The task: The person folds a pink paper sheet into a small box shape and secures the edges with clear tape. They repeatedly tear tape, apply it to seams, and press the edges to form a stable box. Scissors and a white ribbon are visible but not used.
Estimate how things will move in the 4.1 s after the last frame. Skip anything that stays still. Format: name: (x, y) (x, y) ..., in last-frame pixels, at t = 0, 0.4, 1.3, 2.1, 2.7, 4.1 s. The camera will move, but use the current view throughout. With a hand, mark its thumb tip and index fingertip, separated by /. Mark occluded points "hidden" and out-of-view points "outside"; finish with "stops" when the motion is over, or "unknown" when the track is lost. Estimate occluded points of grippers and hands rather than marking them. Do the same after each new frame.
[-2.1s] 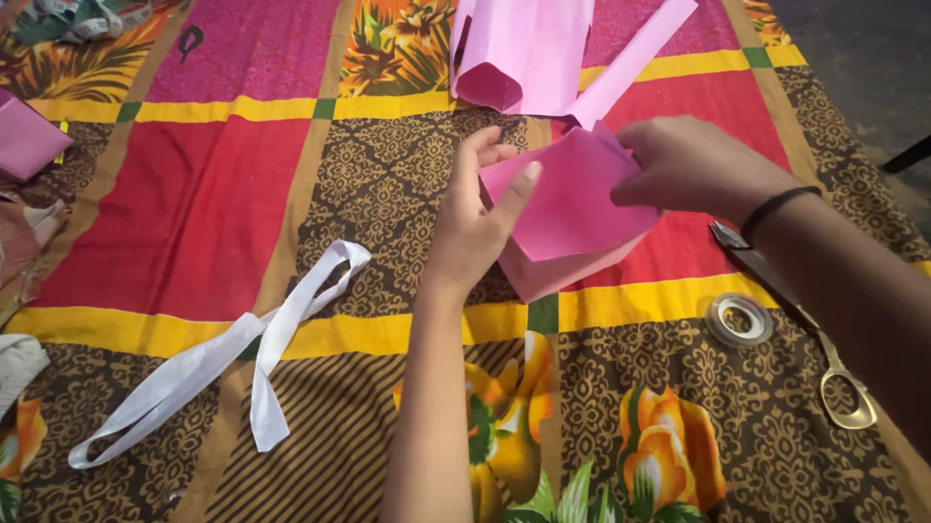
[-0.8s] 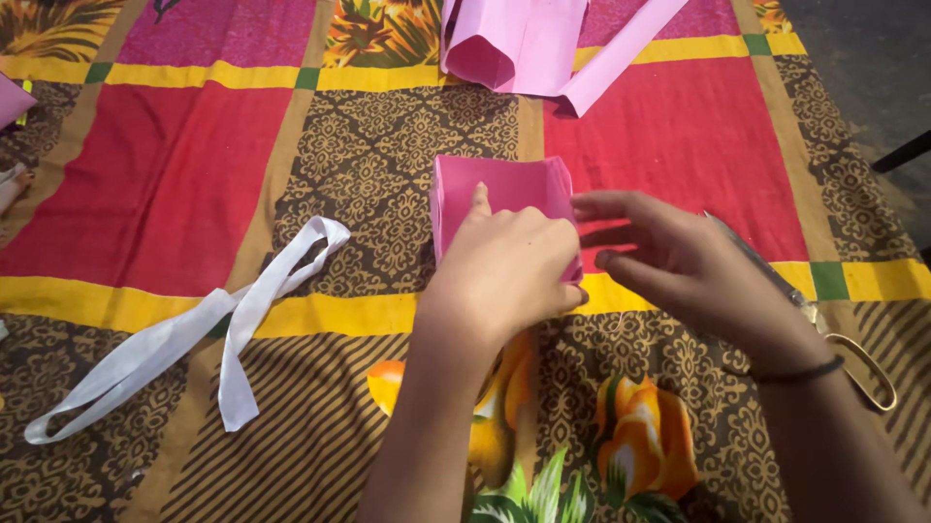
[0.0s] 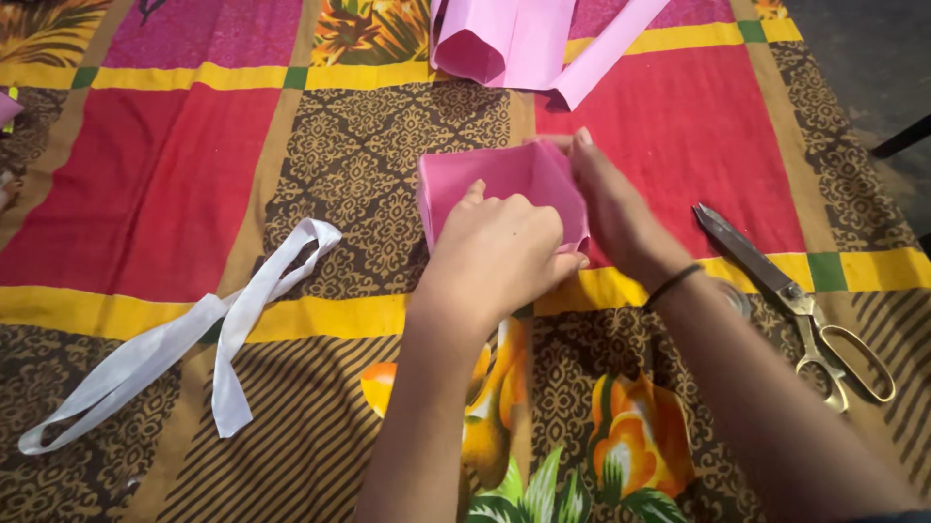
pink paper box: (502, 206) (523, 203) (543, 192) (538, 171) (555, 181) (556, 181)
left hand: (581, 263)/(532, 253) (571, 284)/(562, 273) (538, 265)/(547, 242) (509, 233)/(512, 158) (491, 218)/(496, 166) (499, 207)/(489, 152)
right hand: (583, 135)/(528, 147) (645, 156)/(573, 149) (639, 178)/(584, 160) (586, 222)/(587, 172) (594, 232)/(592, 205) (507, 211)/(513, 193)

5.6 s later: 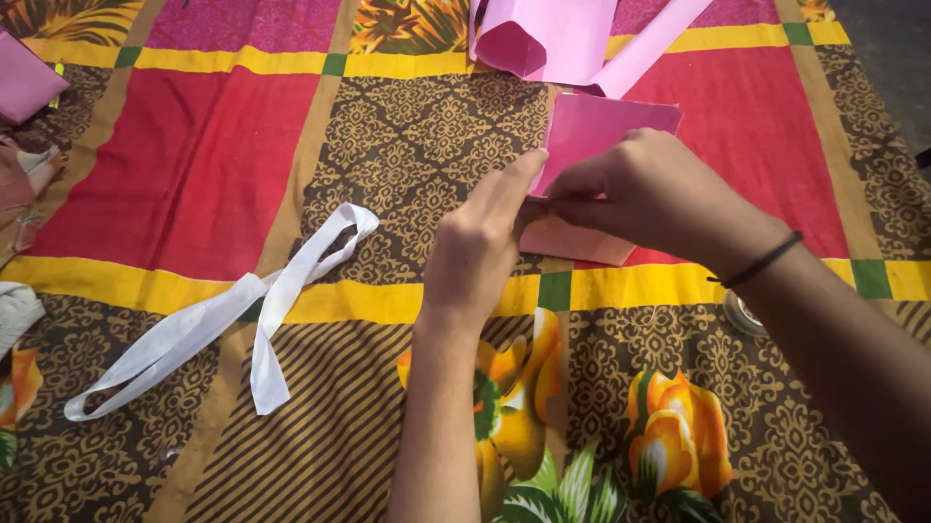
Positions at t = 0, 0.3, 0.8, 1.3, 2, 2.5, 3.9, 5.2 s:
pink paper box: (599, 177) (600, 178) (596, 175) (599, 179) (627, 183) (630, 172) (615, 133) (615, 133)
roll of clear tape: (751, 311) (751, 311) (751, 311) (751, 311) (751, 311) (759, 313) (679, 123) (713, 177)
left hand: (514, 203)/(538, 148) (520, 203)/(534, 153) (522, 208)/(509, 187) (523, 225)/(514, 194) (586, 225)/(601, 189) (633, 208)/(615, 192) (711, 153)/(678, 72) (764, 275)/(744, 94)
right hand: (557, 215)/(552, 198) (577, 212)/(572, 204) (622, 244)/(649, 210) (625, 238)/(637, 214) (756, 210)/(755, 177) (750, 306)/(759, 282) (715, 146)/(727, 116) (765, 147)/(751, 137)

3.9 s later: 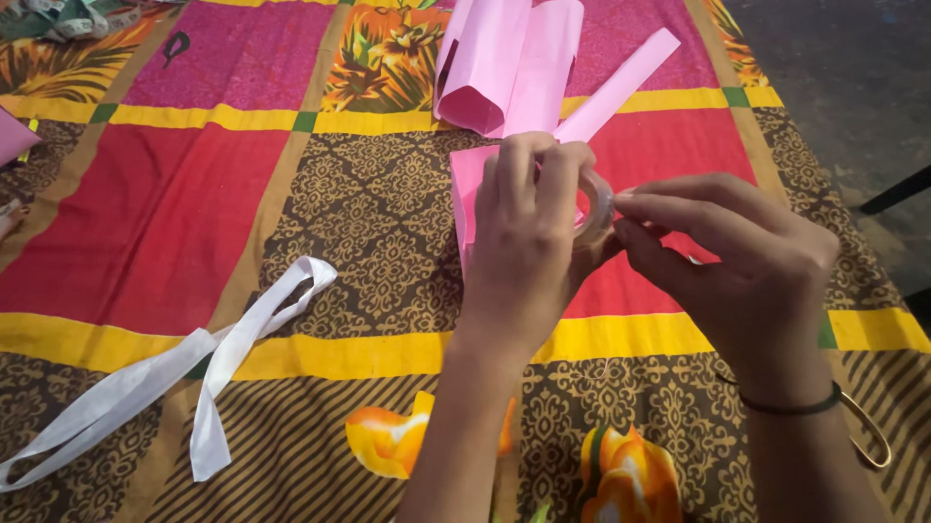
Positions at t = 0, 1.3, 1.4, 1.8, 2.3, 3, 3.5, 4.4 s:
roll of clear tape: (588, 203) (629, 250) (640, 261) (671, 295) (698, 316) (604, 255) (611, 383) (579, 307)
left hand: (631, 225)/(588, 154) (689, 343)/(649, 175) (712, 366)/(655, 173) (682, 251)/(698, 225) (678, 283)/(678, 261) (591, 183)/(588, 174) (559, 159)/(556, 156) (677, 224)/(647, 157)
right hand: (627, 223)/(632, 198) (683, 219)/(671, 208) (691, 221)/(682, 213) (721, 253)/(712, 246) (692, 255)/(669, 239) (608, 297)/(619, 270) (623, 377)/(628, 378) (832, 412)/(845, 411)

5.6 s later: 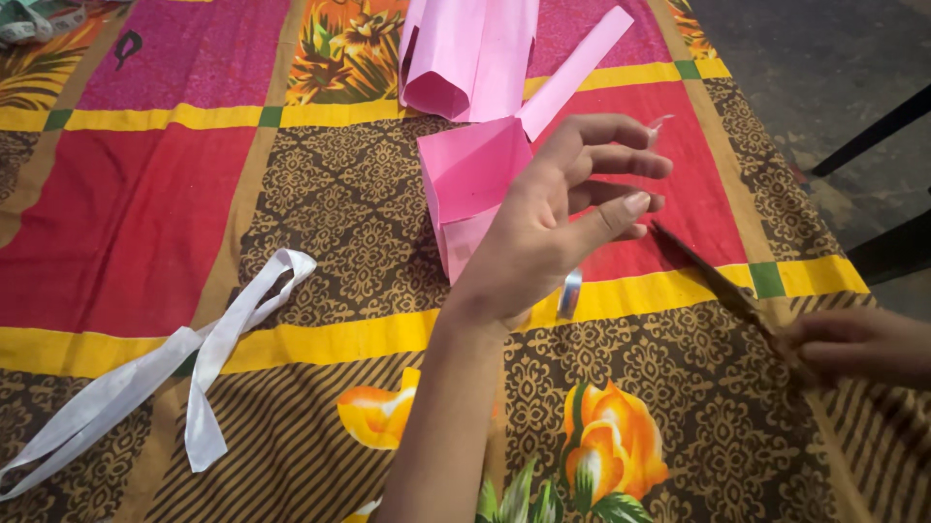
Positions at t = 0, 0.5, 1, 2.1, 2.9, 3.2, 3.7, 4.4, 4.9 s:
pink paper box: (477, 195) (477, 195) (477, 195) (477, 195) (477, 195) (477, 195) (477, 195) (477, 195) (498, 203)
roll of clear tape: (569, 293) (568, 290) (567, 290) (579, 319) (654, 223) stops
gold-handled scissors: (749, 312) (788, 273) (680, 263) (679, 355) (714, 297) (697, 310) stops
left hand: (640, 200)/(643, 139) (634, 193)/(631, 133) (633, 193)/(632, 133) (559, 158)/(514, 70) (566, 163)/(527, 83) (570, 160)/(534, 84) (568, 158)/(554, 78) (539, 83)/(520, 82) (516, 110)/(506, 109)
right hand: (784, 355)/(774, 357) (807, 331)/(815, 291) (716, 305)/(729, 271) (756, 338)/(774, 414) (783, 314)/(721, 352) (760, 369)/(735, 358) (745, 209)/(722, 190) (567, 229)/(574, 200) (569, 243)/(583, 223)

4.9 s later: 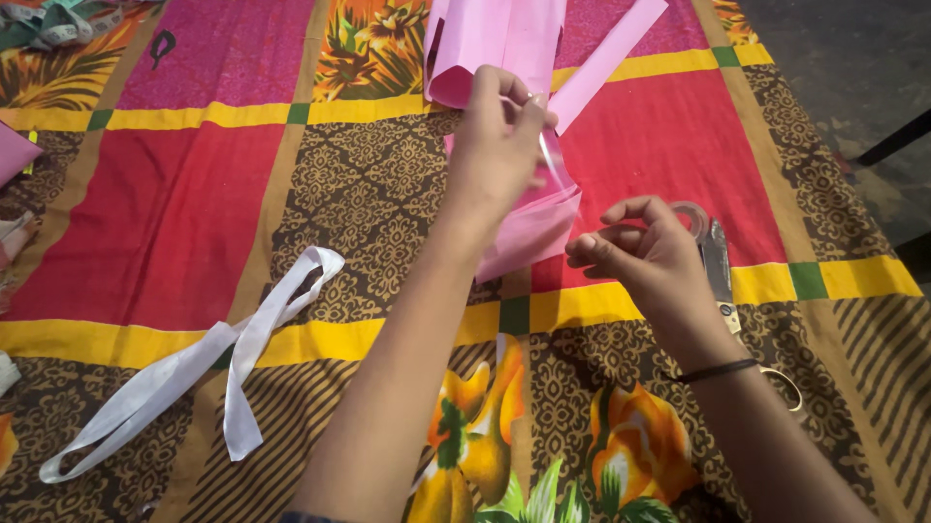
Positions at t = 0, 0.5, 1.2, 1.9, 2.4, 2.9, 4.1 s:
left hand: (538, 102)/(527, 101) (552, 104)/(530, 107) (556, 107)/(540, 94) (557, 116)/(523, 120) (553, 178)/(522, 137) (548, 190)/(504, 127) (555, 218)/(542, 206)
right hand: (593, 240)/(609, 218) (582, 240)/(599, 226) (587, 242)/(608, 231) (573, 230)/(597, 226) (586, 222)/(615, 218) (581, 225)/(580, 190) (574, 233)/(570, 222)

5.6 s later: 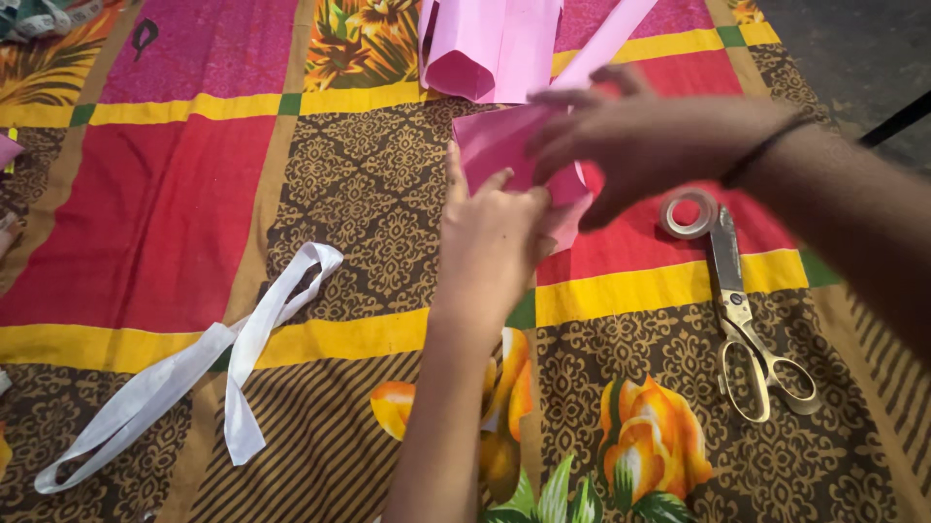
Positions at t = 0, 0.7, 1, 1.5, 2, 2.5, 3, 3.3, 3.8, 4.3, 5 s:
left hand: (551, 240)/(538, 213) (497, 221)/(509, 213) (493, 235)/(486, 219) (496, 240)/(482, 199) (471, 256)/(461, 249) (506, 249)/(477, 263) (505, 253)/(443, 231) (432, 176)/(465, 142) (527, 219)/(465, 182) (490, 242)/(485, 249) (509, 273)/(484, 257)
right hand: (583, 241)/(526, 194) (569, 235)/(561, 221) (581, 236)/(580, 220) (579, 239)/(578, 220) (485, 242)/(483, 238) (468, 176)/(500, 193) (460, 104)/(486, 161) (458, 95)/(479, 204) (529, 187)/(505, 149) (519, 236)/(510, 225) (517, 236)/(507, 225)

